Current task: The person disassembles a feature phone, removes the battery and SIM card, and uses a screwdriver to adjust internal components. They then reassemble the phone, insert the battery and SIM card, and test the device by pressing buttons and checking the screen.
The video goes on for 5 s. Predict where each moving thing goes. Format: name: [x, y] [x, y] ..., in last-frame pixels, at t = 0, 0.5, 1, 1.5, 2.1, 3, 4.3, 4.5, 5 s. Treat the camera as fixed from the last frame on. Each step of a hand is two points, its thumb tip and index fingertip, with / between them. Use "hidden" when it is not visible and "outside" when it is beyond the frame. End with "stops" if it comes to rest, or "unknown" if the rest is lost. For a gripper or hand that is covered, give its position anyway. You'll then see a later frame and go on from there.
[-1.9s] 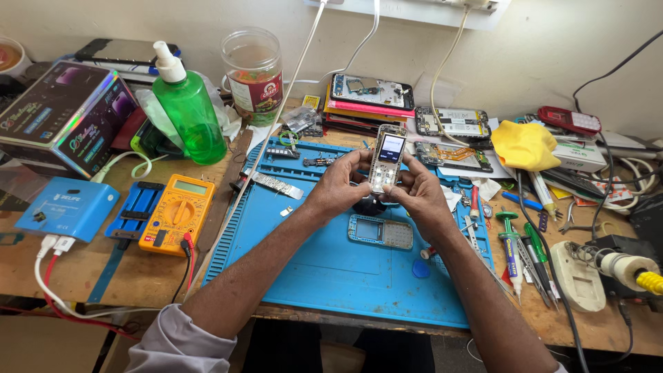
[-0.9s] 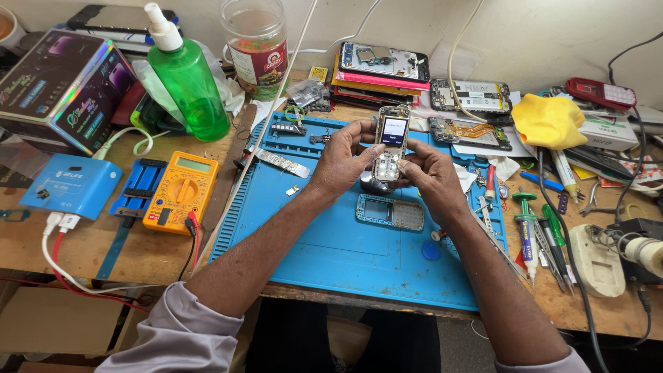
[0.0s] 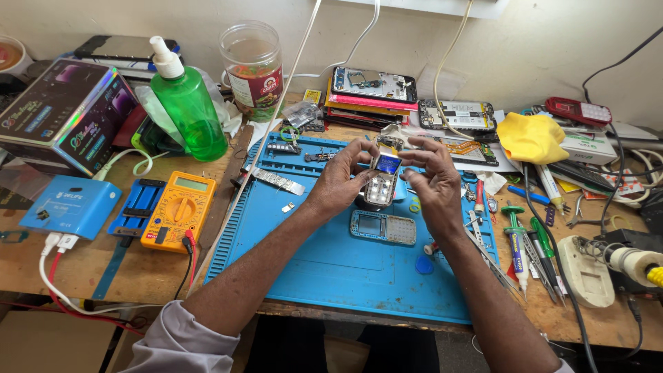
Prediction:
silver feature phone body: [384, 173] [391, 185] [385, 188] [385, 171] [372, 174] [350, 150] [337, 144] [336, 144] [336, 137]
blue phone front cover with keypad: [382, 228] [382, 228] [382, 228] [382, 228] [382, 228] [382, 228] [376, 223] [365, 242] [382, 238]
red phone battery: hidden hidden hidden hidden [371, 182] [439, 205] [448, 214] stops
left hand: [380, 173]/[379, 157] [381, 188]/[386, 179] [388, 179]/[371, 162] [397, 194]/[379, 160] [363, 154]/[373, 166] [350, 135]/[349, 143] [327, 124]/[332, 121] [326, 122]/[336, 120] [310, 113]/[339, 109]
right hand: [403, 168]/[398, 155] [401, 165]/[408, 144] [406, 163]/[399, 152] [411, 163]/[409, 151] [393, 182]/[394, 153] [435, 195]/[429, 182] [388, 246]/[385, 214] [390, 256]/[383, 233] [400, 262]/[399, 230]

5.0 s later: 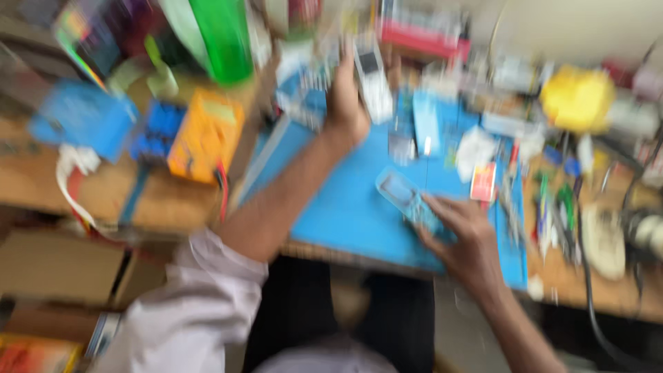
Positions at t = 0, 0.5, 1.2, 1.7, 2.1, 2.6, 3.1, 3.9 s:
silver feature phone body: [372, 80] [382, 97] [382, 104] [389, 105] [407, 96] [400, 97] [401, 94] [404, 99]
blue phone front cover with keypad: [410, 200] [410, 93] [389, 104] [391, 103] [389, 104] [386, 104] [385, 103] hidden
left hand: [346, 45]/[381, 45] [351, 61]/[387, 45] [353, 73]/[392, 73] [352, 63]/[389, 51] [377, 64]/[394, 46] [363, 71]/[388, 50] [345, 70]/[390, 50] [391, 71]/[415, 69]
right hand: [421, 226]/[427, 193] [421, 137]/[445, 102] [390, 123]/[406, 98] [388, 134]/[400, 106] [432, 115]/[423, 92] [407, 124]/[427, 92] [405, 123]/[430, 85] [408, 125]/[432, 92]

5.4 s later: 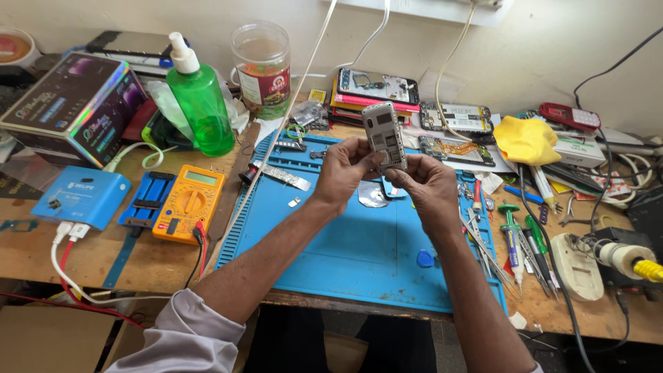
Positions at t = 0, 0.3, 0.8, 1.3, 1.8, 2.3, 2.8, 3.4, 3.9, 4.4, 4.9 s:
silver feature phone body: [384, 137] [380, 155] [385, 155] [393, 161] [395, 162] [397, 162] [399, 160] [396, 156] [368, 129] [375, 148] [368, 142]
blue phone front cover with keypad: hidden [380, 150] [385, 150] [393, 158] [395, 159] [397, 157] [400, 155] hidden hidden hidden hidden
left hand: [383, 156]/[385, 152] [375, 160]/[374, 134] [377, 158]/[378, 145] [389, 165]/[394, 152] [386, 163]/[392, 153] [385, 158]/[390, 152] [371, 151]/[376, 141] [370, 168]/[377, 157] [369, 155]/[363, 130] [366, 168]/[368, 131] [360, 145]/[362, 132]
right hand: [394, 173]/[395, 159] [404, 171]/[405, 150] [402, 168]/[409, 149] [397, 171]/[405, 153] [392, 172]/[402, 152] [393, 171]/[402, 157] [399, 166]/[410, 150] [423, 149]/[428, 131] [417, 202]/[417, 195] [397, 195]/[401, 190] [396, 197]/[405, 196]

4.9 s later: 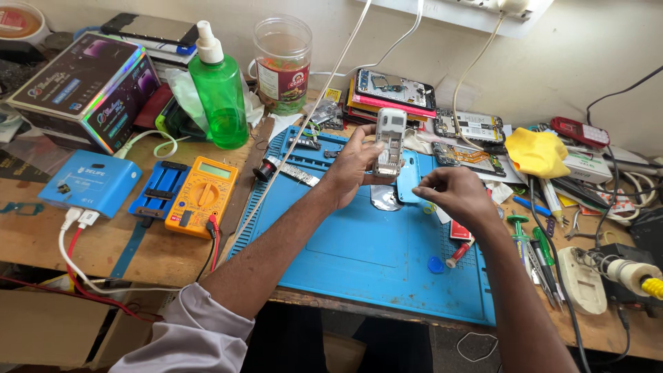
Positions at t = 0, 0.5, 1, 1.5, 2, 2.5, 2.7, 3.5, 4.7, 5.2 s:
silver feature phone body: [388, 142] [403, 152] [394, 166] [385, 151] [377, 161] [386, 172] stops
small SIM card: hidden hidden [451, 174] [429, 193] [426, 150] [396, 157] [388, 161] [386, 163] [386, 163] hidden
pink-and-white SIM adapter frame: hidden hidden hidden [429, 193] [426, 150] [396, 157] [394, 158] [385, 164] [385, 163] hidden
left hand: [380, 144]/[382, 132] [384, 143]/[387, 135] [386, 157]/[383, 151] [367, 140]/[392, 139] [360, 140]/[382, 120] [371, 150]/[387, 127] [372, 151]/[391, 131] [375, 149]/[394, 131] stops
right hand: [411, 199]/[419, 199] [436, 170]/[433, 171] [456, 180]/[453, 180] [436, 196]/[432, 185] [432, 156]/[437, 144] [400, 162]/[404, 153] [394, 168]/[395, 158] stops

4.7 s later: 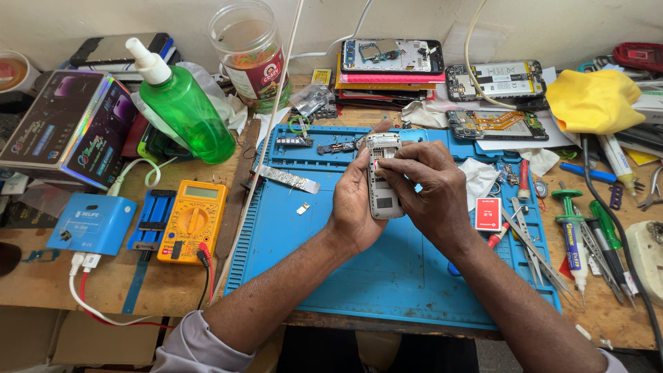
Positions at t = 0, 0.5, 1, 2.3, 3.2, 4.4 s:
right hand: [384, 175]/[381, 161] [385, 174]/[382, 160] [370, 195]/[375, 158] [382, 187]/[375, 158] [382, 175]/[378, 161] [384, 179]/[382, 169]

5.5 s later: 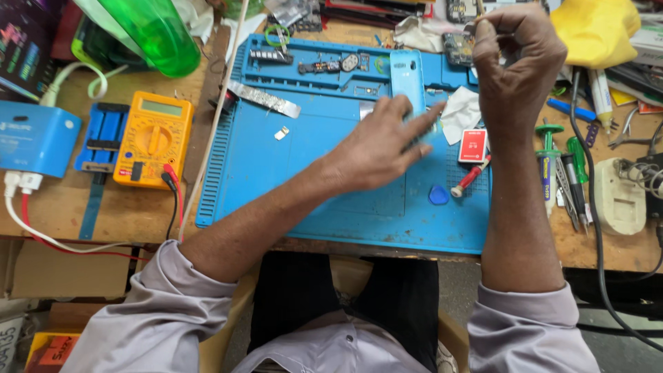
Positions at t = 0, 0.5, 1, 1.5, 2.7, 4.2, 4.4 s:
silver feature phone body: [420, 130] [350, 85] [343, 85] [342, 84] [374, 80] [378, 108] [380, 109]
small SIM card: hidden [417, 168] [396, 145] [402, 162] [378, 166] [371, 162] [373, 161]
pink-and-white SIM adapter frame: hidden [378, 159] [378, 159] [378, 159] [378, 159] [361, 162] [363, 161]
left hand: [433, 146]/[441, 101] [345, 39]/[371, 35] [333, 37]/[356, 34] [337, 40]/[359, 37] [384, 110]/[385, 56] [374, 159]/[379, 93] [374, 158]/[380, 94]
right hand: [489, 27]/[486, 34] [425, 150]/[423, 144] [394, 154]/[396, 153] [398, 164]/[394, 150] [387, 167]/[381, 156] [392, 191]/[374, 158] [392, 186]/[378, 160]

